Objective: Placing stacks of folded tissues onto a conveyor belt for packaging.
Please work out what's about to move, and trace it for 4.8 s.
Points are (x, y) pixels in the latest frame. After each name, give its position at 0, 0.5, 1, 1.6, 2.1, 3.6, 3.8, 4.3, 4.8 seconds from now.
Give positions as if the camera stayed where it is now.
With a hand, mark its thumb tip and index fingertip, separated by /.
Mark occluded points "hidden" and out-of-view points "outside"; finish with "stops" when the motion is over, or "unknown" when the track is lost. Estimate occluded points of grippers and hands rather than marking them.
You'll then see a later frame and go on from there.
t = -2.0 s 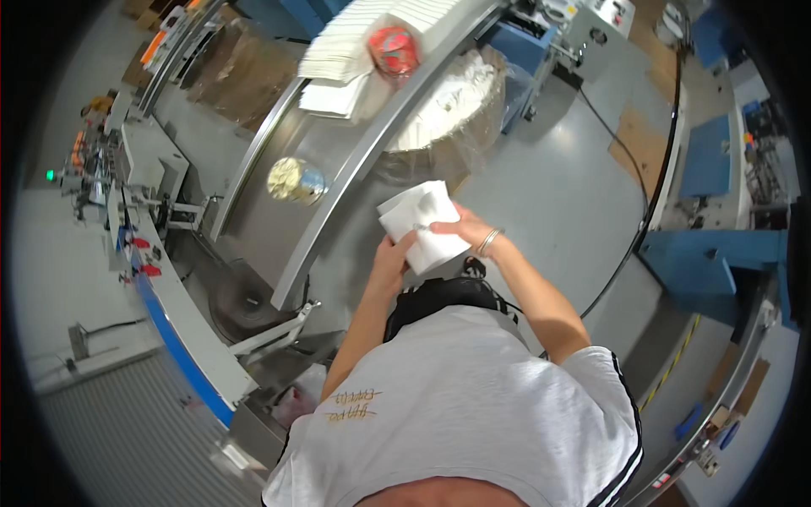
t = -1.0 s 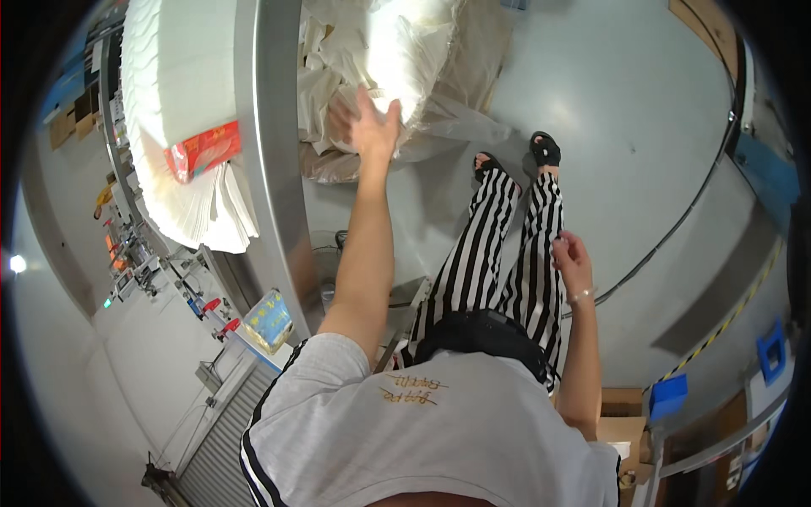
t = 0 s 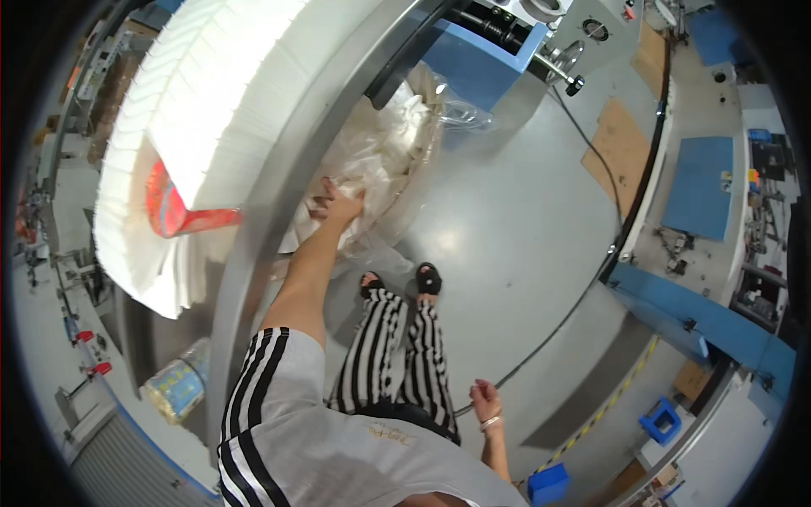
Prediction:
loose thick bunch of white tissues: (146, 264) (146, 264) (146, 264) (129, 218) (149, 168) (146, 208) (146, 214) (125, 245) (167, 406)
left hand: (366, 194)/(323, 179) (330, 243)/(322, 233) (189, 321)/(197, 302) (141, 197)/(160, 193) (140, 179)/(138, 188) (170, 125)/(137, 162) (163, 143)/(143, 158) (125, 231)/(137, 230) (162, 409)/(149, 386)
right hand: (471, 389)/(474, 383) (483, 351)/(490, 338) (250, 318)/(241, 300) (209, 268)/(206, 248) (199, 60)/(208, 51) (184, 92)/(185, 83) (184, 90)/(183, 92) (205, 95)/(191, 86) (223, 77)/(201, 70)

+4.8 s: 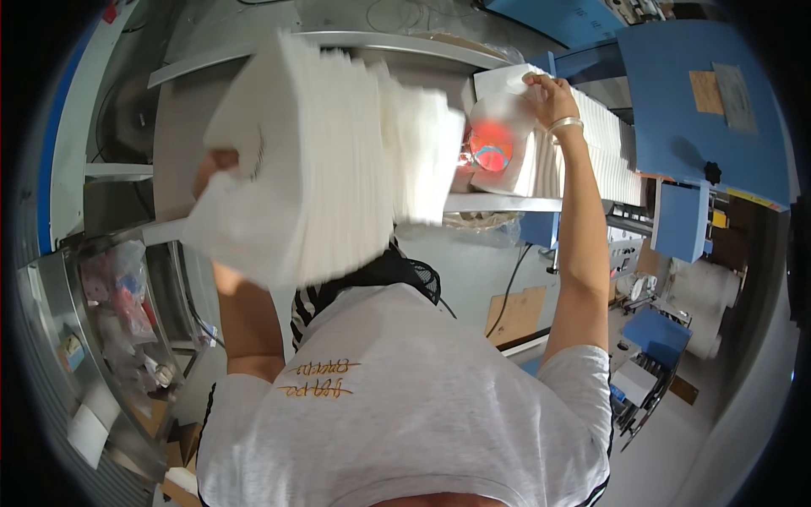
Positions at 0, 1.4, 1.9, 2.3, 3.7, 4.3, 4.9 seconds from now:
left hand: (260, 141)/(277, 111) (379, 179)/(387, 187) (397, 208)/(396, 216) (303, 157)/(296, 111) (466, 176)/(476, 163) (414, 180)/(428, 153) (417, 182)/(421, 167)
right hand: (525, 102)/(528, 81) (509, 91)/(506, 82) (510, 89)/(510, 71) (503, 86)/(501, 76) (359, 241)/(365, 230) (377, 294)/(378, 290) (427, 296)/(425, 291)

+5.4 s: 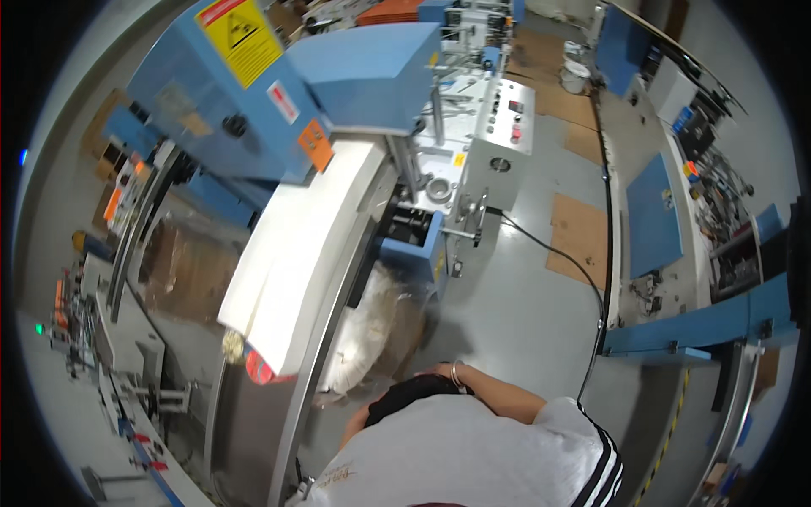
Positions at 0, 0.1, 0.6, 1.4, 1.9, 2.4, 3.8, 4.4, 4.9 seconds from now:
red-lidded can: (264, 368) (264, 368) (264, 368) (264, 368) (269, 356) (229, 385) stops
left hand: (396, 388)/(404, 385) (389, 393)/(399, 388) (355, 392)/(359, 390) (369, 343)/(370, 337) (287, 367)/(256, 352) (239, 377)/(218, 378) (304, 355)/(269, 359) (305, 354)/(269, 359) (296, 357)/(264, 360)
right hand: (424, 375)/(419, 378) (421, 378)/(417, 382) (406, 371)/(408, 376) (443, 314)/(446, 318) (284, 368)/(270, 356) (302, 347)/(283, 339) (360, 214)/(357, 189) (361, 212)/(352, 196) (345, 214)/(346, 205)

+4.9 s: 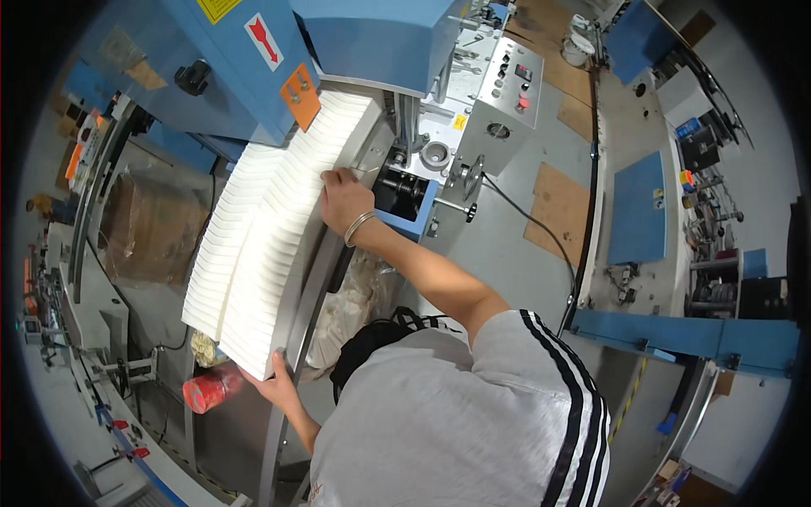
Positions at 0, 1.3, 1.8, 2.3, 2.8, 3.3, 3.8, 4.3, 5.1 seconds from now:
red-lidded can: (212, 389) (212, 389) (212, 389) (212, 389) (212, 389) (195, 390) hidden hidden (259, 325)
long row of white folded tissues: (276, 273) (266, 293) (243, 412) (240, 436) (231, 435) (247, 436) (239, 437) (242, 418) (235, 429)
left hand: (272, 354)/(238, 357) (248, 350)/(241, 341) (238, 462)/(239, 454) (240, 485)/(242, 477) (235, 476)/(237, 470) (238, 476)/(238, 468) (235, 476)/(236, 467) (232, 479)/(234, 470) (228, 471)/(237, 459)
right hand: (325, 190)/(325, 178) (302, 235)/(319, 194) (262, 398)/(261, 344) (234, 398)/(236, 364) (218, 400)/(215, 362) (198, 403)/(187, 375) (171, 425)/(148, 402) (278, 226)/(277, 192) (214, 355)/(230, 355)

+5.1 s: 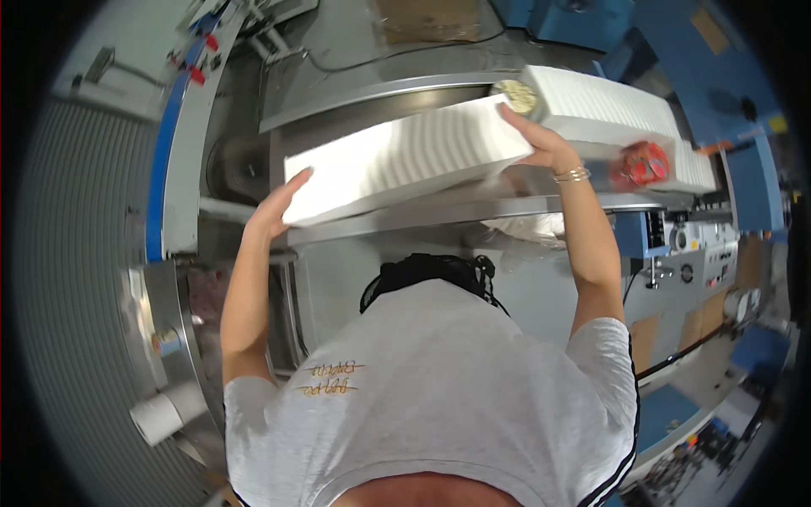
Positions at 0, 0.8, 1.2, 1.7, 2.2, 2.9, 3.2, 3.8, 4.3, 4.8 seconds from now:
long row of white folded tissues: (405, 158) (239, 207) (165, 314) (144, 300) (157, 341) (146, 321) (138, 331) (120, 312) stops
can with red patterned top: (166, 341) (166, 341) (166, 341) (166, 341) (166, 341) (166, 341) (158, 399) (149, 393) stops
left hand: (308, 171)/(316, 175) (263, 257)/(230, 239) (203, 338)/(186, 336) (169, 319)/(171, 316) (177, 366)/(212, 376) (164, 268)/(172, 256) (168, 273)/(168, 263) (160, 263)/(140, 279) (164, 272)/(148, 280) (165, 273)/(153, 273)
right hand: (502, 110)/(486, 125) (383, 141)/(368, 116) (210, 226)/(203, 213) (166, 226)/(169, 215) (140, 312)/(145, 304) (175, 370)/(176, 380) (134, 322)/(126, 334) (165, 259)/(154, 265) (175, 261)/(161, 267) (162, 256)/(151, 259)

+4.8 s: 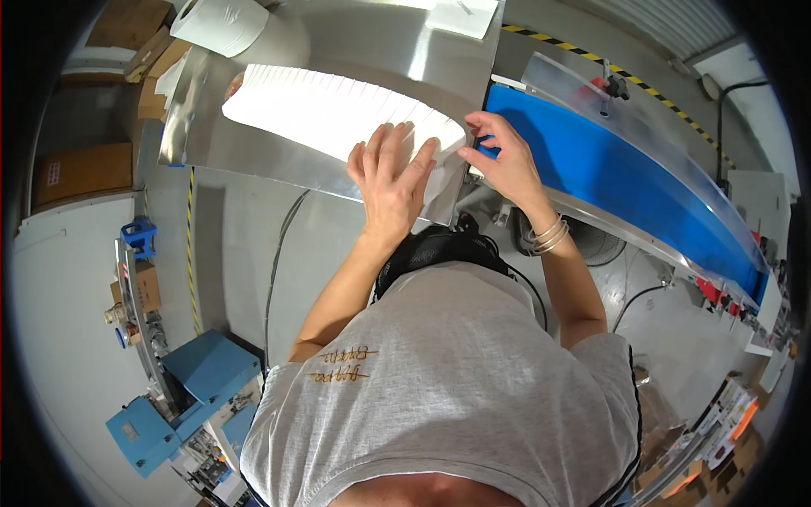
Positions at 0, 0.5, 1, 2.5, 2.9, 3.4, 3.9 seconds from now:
square stack of printed white tissues: (446, 162) (457, 157) (544, 149) (733, 278) (733, 278) (733, 278) hidden
square stack of printed white tissues: hidden hidden (432, 154) (564, 145) (734, 261) stops
square stack of printed white tissues: hidden hidden hidden (421, 155) (421, 155) (555, 140) (652, 191)
left hand: (428, 165)/(434, 143) (425, 164)/(420, 143) (405, 153)/(410, 125) (395, 149)/(402, 127) (400, 158)/(411, 143) (383, 144)/(389, 121) (390, 153)/(402, 137)
right hand: (464, 151)/(469, 116) (477, 142)/(476, 128) (565, 127)/(579, 129) (581, 127)/(584, 131) (509, 150)/(515, 114) (577, 126)/(584, 131) (454, 142)/(453, 109)

